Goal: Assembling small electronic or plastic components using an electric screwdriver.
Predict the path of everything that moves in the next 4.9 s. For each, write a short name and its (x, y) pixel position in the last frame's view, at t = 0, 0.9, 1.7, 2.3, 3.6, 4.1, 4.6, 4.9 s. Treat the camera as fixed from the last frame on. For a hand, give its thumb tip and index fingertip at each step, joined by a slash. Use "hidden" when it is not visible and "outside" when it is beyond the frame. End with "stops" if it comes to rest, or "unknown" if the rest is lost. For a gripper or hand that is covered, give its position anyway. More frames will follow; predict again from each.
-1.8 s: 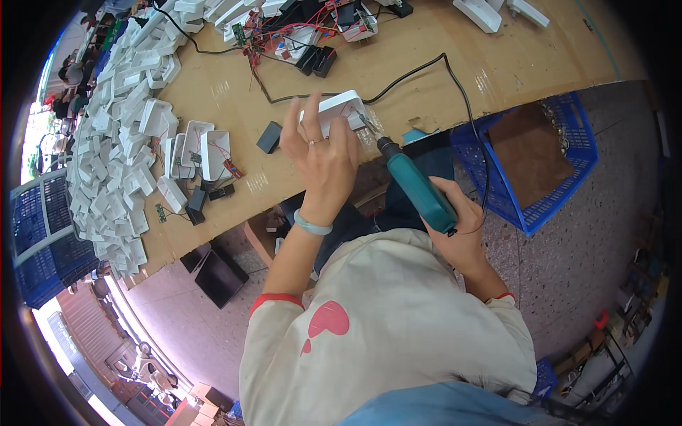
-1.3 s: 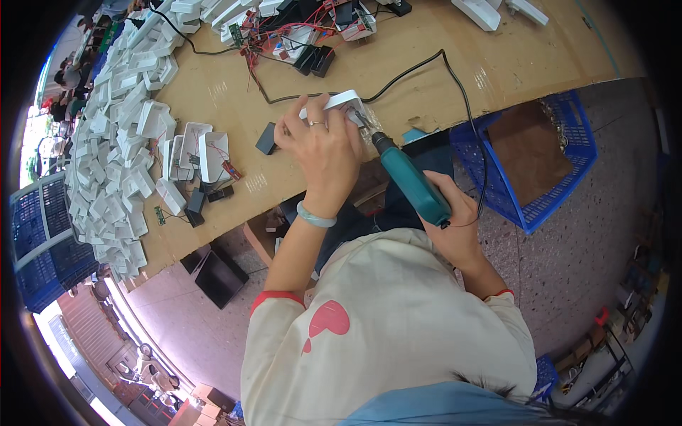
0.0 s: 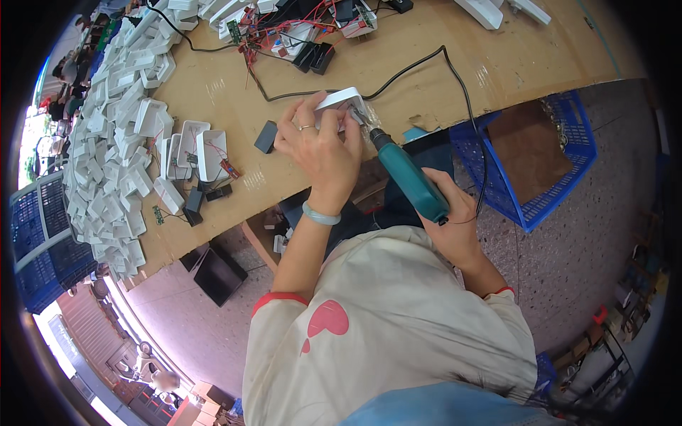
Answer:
teal soldering gun: (409, 180) (401, 184) (402, 187) (403, 186) (396, 194) (405, 198) (450, 193) (449, 190)
left hand: (347, 119)/(342, 121) (346, 120)/(343, 117) (346, 120)/(342, 118) (348, 120)/(344, 118) (349, 119)/(345, 117) (348, 119)/(345, 119) (346, 114)/(342, 111) (343, 108)/(337, 105)
right hand: (419, 202)/(421, 171) (417, 210)/(416, 178) (422, 211)/(415, 177) (420, 212)/(415, 177) (419, 207)/(414, 180) (415, 215)/(422, 183) (443, 201)/(453, 181) (441, 199)/(451, 179)

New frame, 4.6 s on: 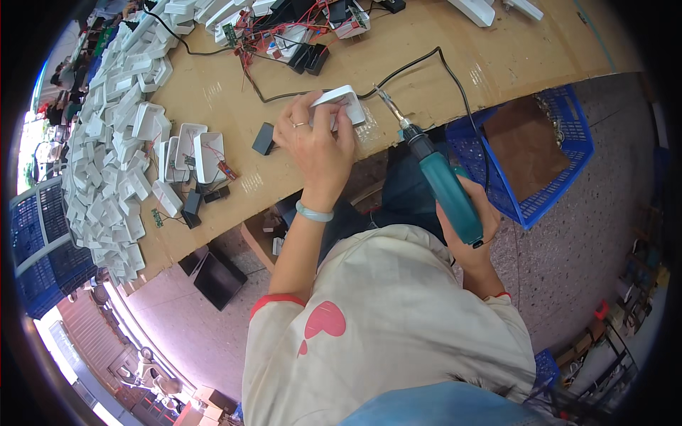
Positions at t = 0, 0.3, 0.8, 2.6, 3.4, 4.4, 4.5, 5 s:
teal soldering gun: (445, 190) (444, 186) (445, 171) (474, 145) (462, 148) (474, 154) (467, 164) (443, 176)
white plastic casing: (339, 108) (335, 105) (214, 146) (230, 141) stops
black battery with wired circuit board: (264, 138) (265, 139) (191, 206) (210, 161) stops
left hand: (340, 114)/(336, 111) (337, 108)/(331, 105) (216, 150)/(210, 149) (322, 82)/(300, 68) (281, 52)/(259, 43) (284, 76)/(291, 67) (317, 108)/(319, 101) (346, 123)/(344, 119)
right hand: (438, 198)/(448, 177) (436, 195)/(446, 175) (432, 182)/(442, 164) (452, 159)/(466, 145) (445, 160)/(458, 158) (454, 167)/(470, 150) (451, 178)/(465, 156) (439, 188)/(448, 170)

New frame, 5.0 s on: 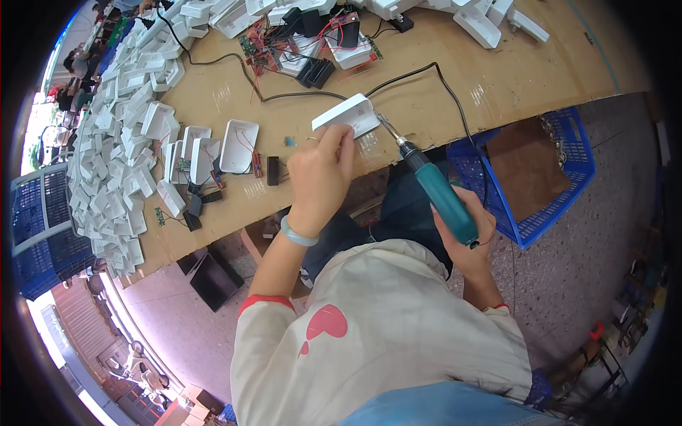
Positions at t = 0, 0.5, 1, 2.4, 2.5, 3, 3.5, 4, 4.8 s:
teal soldering gun: (441, 196) (419, 186) (415, 184) (409, 187) (413, 187) (432, 198) (449, 202) (422, 193) (410, 188)
left hand: (350, 139)/(349, 135) (349, 126)/(348, 112) (354, 123)/(352, 115) (354, 122)/(351, 112) (354, 121)/(350, 112) (353, 123)/(349, 111) (366, 146)/(363, 141) (355, 130)/(350, 128) (356, 133)/(350, 128)
right hand: (437, 207)/(446, 190) (428, 203)/(430, 175) (427, 201)/(427, 171) (426, 205)/(425, 180) (423, 205)/(426, 177) (434, 213)/(441, 187) (444, 210)/(453, 194) (431, 211)/(434, 183) (421, 206)/(425, 179)

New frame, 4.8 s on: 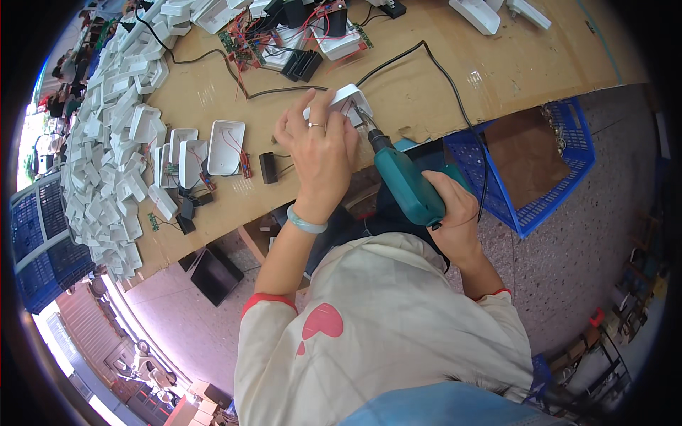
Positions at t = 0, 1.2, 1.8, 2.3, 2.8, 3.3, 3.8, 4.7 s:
teal soldering gun: (406, 183) (404, 186) (425, 195) (460, 191) (455, 177) (466, 173) (472, 167) (483, 157)
white plastic casing: (340, 108) (341, 107) (340, 107) (316, 121) (190, 163) (196, 166) stops
white plastic casing: hidden hidden hidden hidden hidden (197, 14) (312, 126) (323, 121)
black battery with wired circuit board: (269, 167) (269, 167) (269, 167) (255, 173) (236, 185) (219, 196) (205, 206) (205, 206)
left hand: (347, 126)/(341, 121) (346, 126)/(340, 121) (346, 124)/(339, 121) (321, 140)/(303, 121) (208, 166)/(187, 172) outside/(217, 1) (334, 135)/(356, 116) (270, 7)/(271, 10)
right hand: (418, 201)/(422, 173) (417, 205)/(422, 176) (429, 210)/(434, 183) (442, 197)/(454, 183) (438, 189)/(449, 180) (449, 186)/(463, 168) unknown

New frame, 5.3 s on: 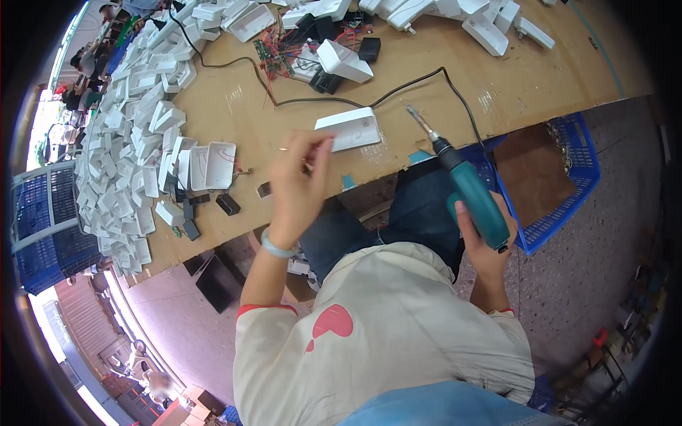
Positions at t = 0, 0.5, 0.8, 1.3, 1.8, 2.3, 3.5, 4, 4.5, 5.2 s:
teal soldering gun: (475, 198) (425, 208) (413, 204) (412, 200) (411, 200) (410, 199) (398, 205) stops
black battery with wired circuit board: (265, 190) (291, 194) stops
left hand: (326, 142)/(326, 136) (351, 138)/(354, 127) (357, 137)/(356, 127) stops
right hand: (458, 207)/(470, 193) (432, 226)/(436, 196) (420, 224)/(425, 191) (421, 220)/(424, 187) unknown

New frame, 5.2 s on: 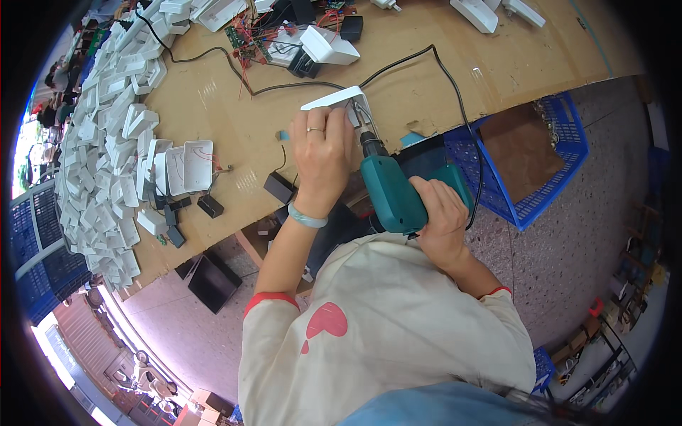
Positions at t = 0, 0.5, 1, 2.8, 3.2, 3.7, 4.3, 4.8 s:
teal soldering gun: (390, 190) (390, 190) (392, 193) (438, 209) (427, 210) (423, 212) (405, 199) (399, 193)
right hand: (414, 207)/(409, 176) (413, 206)/(409, 179) (409, 212)/(412, 182) (441, 218)/(447, 195) (431, 223)/(438, 195) (420, 226)/(430, 196) (412, 217)/(418, 185) (408, 211)/(414, 179)

